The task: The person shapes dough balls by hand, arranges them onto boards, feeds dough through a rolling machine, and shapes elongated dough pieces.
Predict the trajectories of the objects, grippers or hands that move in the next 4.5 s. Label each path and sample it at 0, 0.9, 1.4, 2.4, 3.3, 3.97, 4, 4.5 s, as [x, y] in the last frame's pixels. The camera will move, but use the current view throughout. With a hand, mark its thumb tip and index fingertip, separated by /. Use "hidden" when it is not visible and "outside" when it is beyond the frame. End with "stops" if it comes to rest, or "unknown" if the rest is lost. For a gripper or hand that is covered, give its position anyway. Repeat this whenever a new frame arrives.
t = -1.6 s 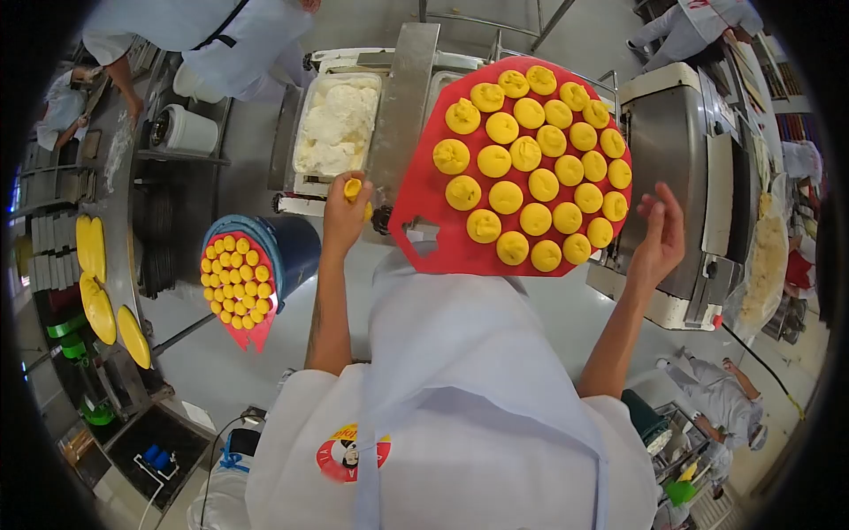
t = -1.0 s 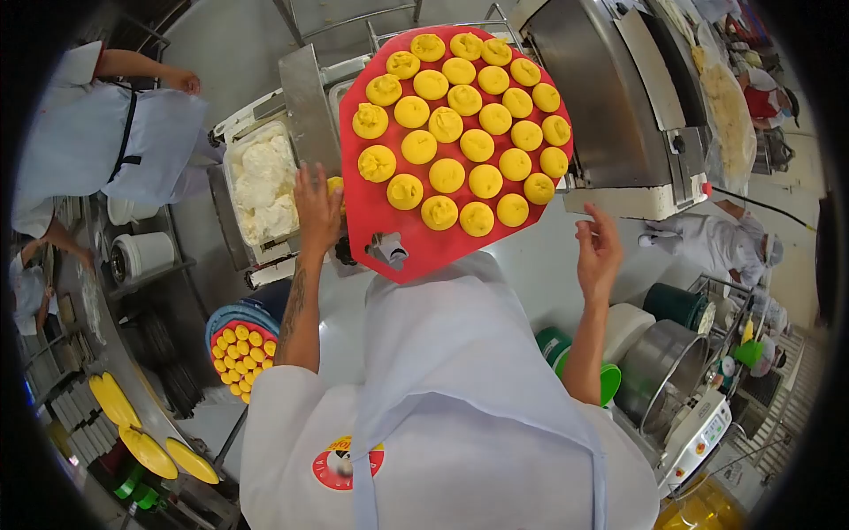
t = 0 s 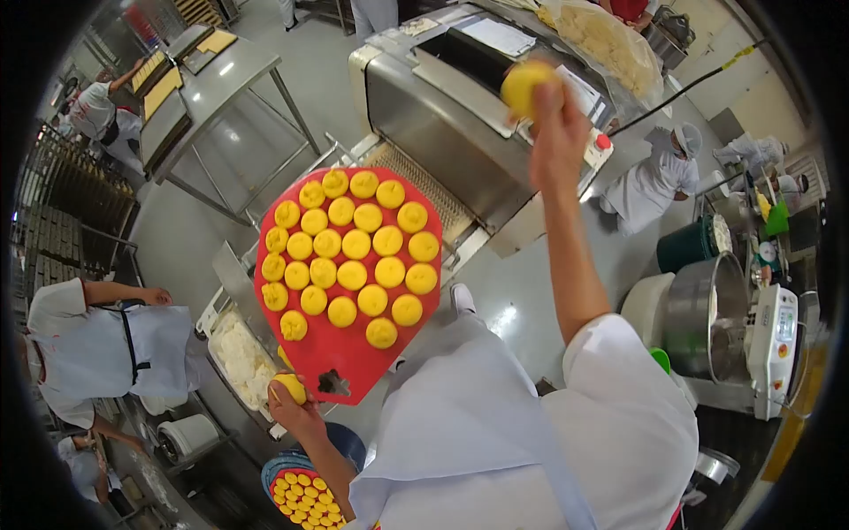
yellow dough ball: [288, 388] [612, 42] hidden hidden hidden hidden hidden hidden
yellow dough ball: [293, 325] [297, 319] [281, 330] [539, 220] [504, 31] hidden hidden hidden
yellow dough ball: [275, 295] [275, 295] [275, 295] [215, 288] [460, 179] [515, 63] [508, 79] hidden
left hand: [269, 382]/[285, 374] [310, 306]/[282, 317] [286, 325]/[270, 319] [205, 289]/[207, 272] [458, 135]/[437, 131] [374, 266]/[359, 258] [379, 271]/[363, 263] [289, 271]/[279, 257]
right hand: [548, 81]/[531, 66] [616, 38]/[626, 21] [533, 110]/[540, 89] [545, 215]/[533, 207] [511, 115]/[500, 91] [540, 48]/[543, 34] [536, 57]/[540, 43] [389, 297]/[375, 293]

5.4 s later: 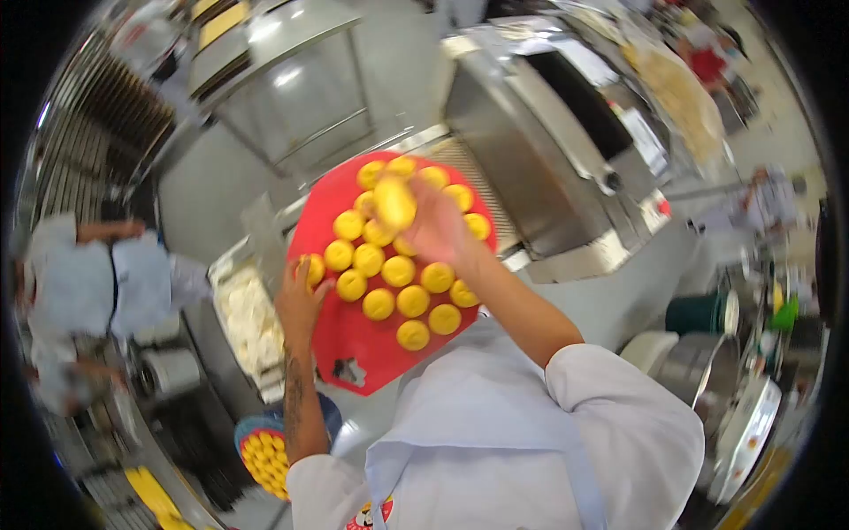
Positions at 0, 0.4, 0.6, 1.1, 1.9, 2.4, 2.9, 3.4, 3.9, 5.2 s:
yellow dough ball: [310, 270] [299, 255] [419, 204] [715, 140] hidden hidden hidden hidden hidden hidden
yellow dough ball: [394, 201] [744, 135] [602, 76] [696, 113] hidden hidden hidden hidden hidden hidden
yellow dough ball: [320, 247] [308, 284] [421, 245] [543, 217] [553, 234] [563, 268] [632, 249] [732, 114] [622, 97] hidden
yellow dough ball: [373, 175] [373, 175] [373, 175] [373, 175] [373, 175] [378, 171] [365, 174] [352, 178] [572, 232] [598, 244]
yellow dough ball: [402, 167] [402, 167] [402, 167] [402, 167] [402, 167] [402, 167] [410, 165] [365, 141] [619, 179] hidden
left hand: [329, 279]/[306, 254] [281, 254]/[296, 246] [395, 201]/[408, 198] [530, 173]/[533, 170] [544, 230]/[536, 211] [387, 178]/[379, 155] [409, 180]/[394, 164] [357, 143]/[354, 142] [582, 187]/[560, 141] [438, 198]/[456, 178]
right hand: [412, 180]/[381, 181] [746, 130]/[740, 116] [605, 78]/[610, 75] [725, 132]/[733, 120] [557, 232]/[554, 199] [562, 264]/[559, 249] [647, 243]/[629, 229] [731, 113]/[739, 105] [622, 183]/[622, 150] [609, 233]/[593, 221]

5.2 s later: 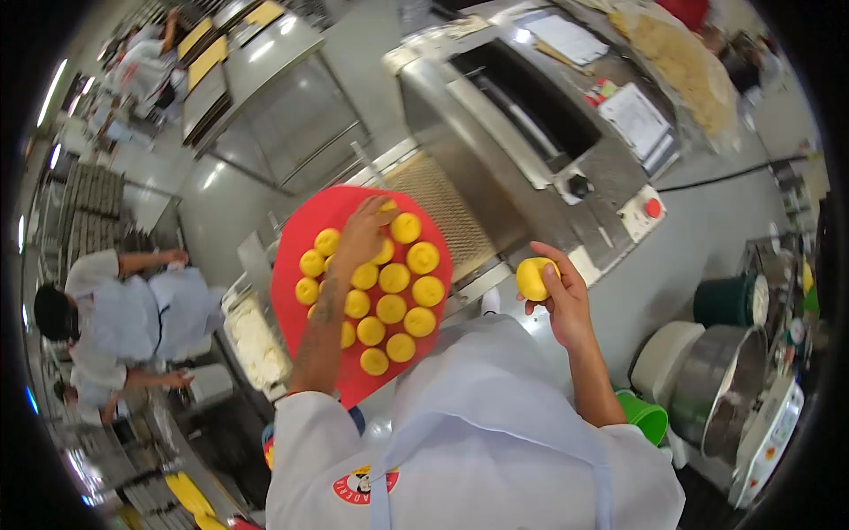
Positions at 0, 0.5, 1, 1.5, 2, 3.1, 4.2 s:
yellow dough ball: [536, 278] [740, 95] [517, 52] [537, 92] hidden hidden hidden
yellow dough ball: [386, 208] [340, 214] [396, 248] [572, 204] [563, 141] hidden hidden
yellow dough ball: [406, 228] [406, 228] [406, 228] [406, 228] [401, 228] [594, 236] hidden
yellow dough ball: [422, 257] [422, 257] [422, 257] [422, 257] [422, 257] [370, 247] [685, 85]
left hand: [383, 231]/[398, 209] [335, 215]/[335, 191] [393, 237]/[394, 227] [434, 217]/[415, 195] [416, 235]/[402, 216] [352, 237]/[372, 224] [441, 289]/[428, 267]
right hand: [546, 267]/[531, 249] [732, 90]/[753, 77] [545, 64]/[552, 38] [573, 211]/[589, 169] [626, 156]/[634, 133] [601, 245]/[610, 208] [693, 86]/[710, 72]

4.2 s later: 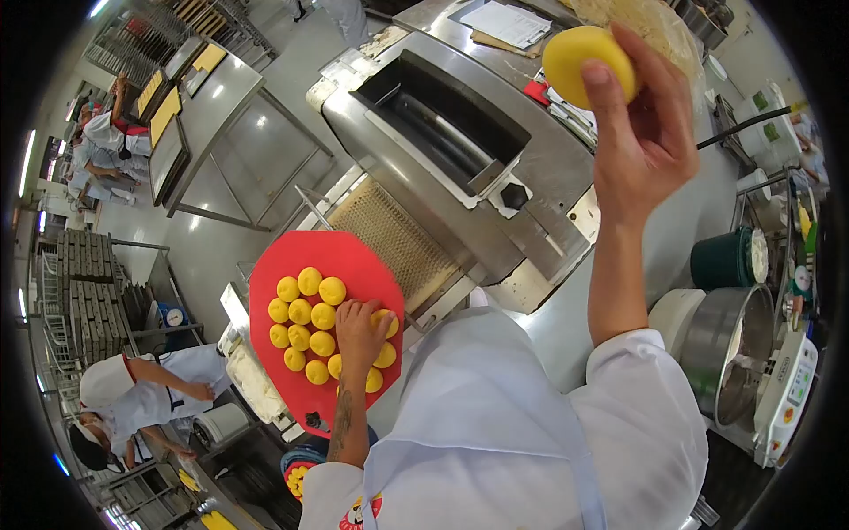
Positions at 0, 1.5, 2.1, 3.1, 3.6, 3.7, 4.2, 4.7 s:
yellow dough ball: [383, 323] [572, 203] [422, 121] hidden hidden hidden hidden hidden
yellow dough ball: [309, 281] [278, 301] [435, 250] hidden hidden hidden hidden hidden
yellow dough ball: [332, 290] [332, 290] [332, 290] [403, 306] [472, 301] [490, 296] [603, 136] [410, 125]
yellow dough ball: [349, 315] [349, 315] [349, 315] [349, 315] [349, 315] [349, 315] [324, 299] [425, 273]
yellow dough ball: [383, 354] [383, 354] [383, 354] [383, 354] [317, 365] [318, 359] [323, 332] [400, 314]
left hand: [393, 322]/[377, 303] [259, 302]/[270, 283] [391, 282]/[378, 242] [347, 340]/[340, 326] [287, 349]/[315, 344] [315, 341]/[320, 337] [309, 307]/[323, 286] [391, 276]/[389, 250]
right hand: [599, 65]/[624, 35] [575, 216]/[574, 169] [440, 261]/[428, 220] [392, 304]/[385, 285] [469, 310]/[471, 263] [494, 301]/[494, 256] [592, 147]/[621, 92] [438, 275]/[422, 247]

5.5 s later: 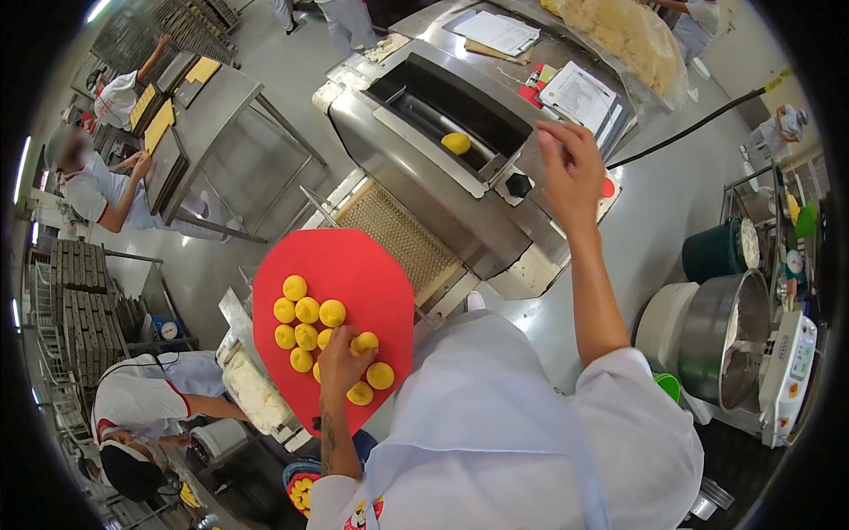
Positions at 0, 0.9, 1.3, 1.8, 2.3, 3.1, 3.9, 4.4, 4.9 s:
yellow dough ball: [363, 343] [456, 323] [610, 56] [444, 111] hidden hidden hidden hidden hidden
yellow dough ball: [295, 288] [297, 286] [344, 300] [439, 269] [598, 58] hidden hidden hidden hidden
yellow dough ball: hidden hidden [346, 332] [414, 300] [386, 325] [419, 324] [538, 55] [417, 111] hidden
yellow dough ball: [284, 310] [284, 310] [284, 310] [284, 310] [284, 310] [284, 310] [284, 329] [307, 302] [542, 84]
yellow dough ball: [306, 310] [306, 310] [306, 310] [306, 310] [306, 310] [306, 310] [306, 310] [319, 311] [332, 312]
left hand: [374, 350]/[358, 332] [300, 291]/[283, 281] [344, 301]/[346, 295] [442, 277]/[427, 247] [366, 309]/[380, 302] [415, 344]/[395, 309] [285, 305]/[272, 295] [315, 306]/[300, 289] [347, 319]/[317, 297]
right hand: [540, 141]/[544, 124] [463, 310]/[447, 301] [593, 59]/[611, 30] [471, 249]/[459, 210] [582, 68]/[609, 21] [422, 319]/[409, 293] [519, 68]/[554, 27] [408, 285]/[394, 248] [517, 71]/[524, 58]

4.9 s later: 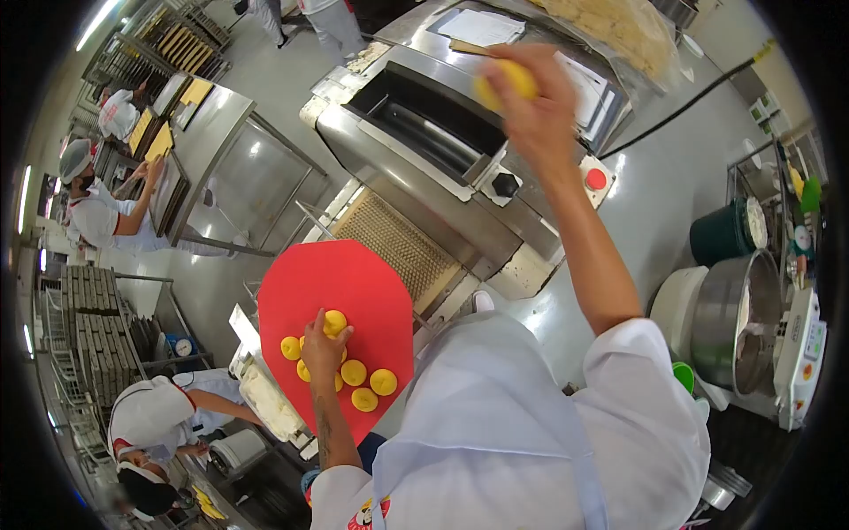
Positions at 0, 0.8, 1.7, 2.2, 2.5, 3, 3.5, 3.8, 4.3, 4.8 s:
yellow dough ball: [333, 322] [481, 75] hidden hidden hidden hidden hidden hidden hidden hidden
yellow dough ball: [334, 331] [335, 349] [603, 70] [443, 157] hidden hidden hidden hidden hidden hidden
yellow dough ball: hidden hidden [335, 346] [384, 329] [450, 314] [542, 153] [391, 125] hidden hidden hidden
yellow dough ball: [383, 382] [383, 382] [383, 382] [383, 382] [383, 381] [350, 363] [405, 311] [514, 160] [445, 156] hidden
yellow dough ball: [310, 346] [310, 346] [310, 346] [310, 346] [310, 346] [310, 346] [310, 346] [307, 341] [311, 345] [470, 278]
left hand: [347, 329]/[317, 309] [331, 333]/[327, 308] [364, 359]/[341, 336] [361, 324]/[342, 292] [384, 388]/[371, 361] [353, 371]/[345, 351] [419, 319]/[366, 275] [315, 328]/[285, 317] [321, 350]/[306, 330] [303, 333]/[274, 330]
right hand: [477, 72]/[487, 57] [493, 81]/[503, 46] [582, 83]/[613, 35] [413, 319]/[405, 278] [436, 317]/[434, 308] [536, 171]/[561, 117] [402, 307]/[391, 272] [510, 153]/[518, 117] [513, 141]/[513, 124] [457, 286]/[453, 262]

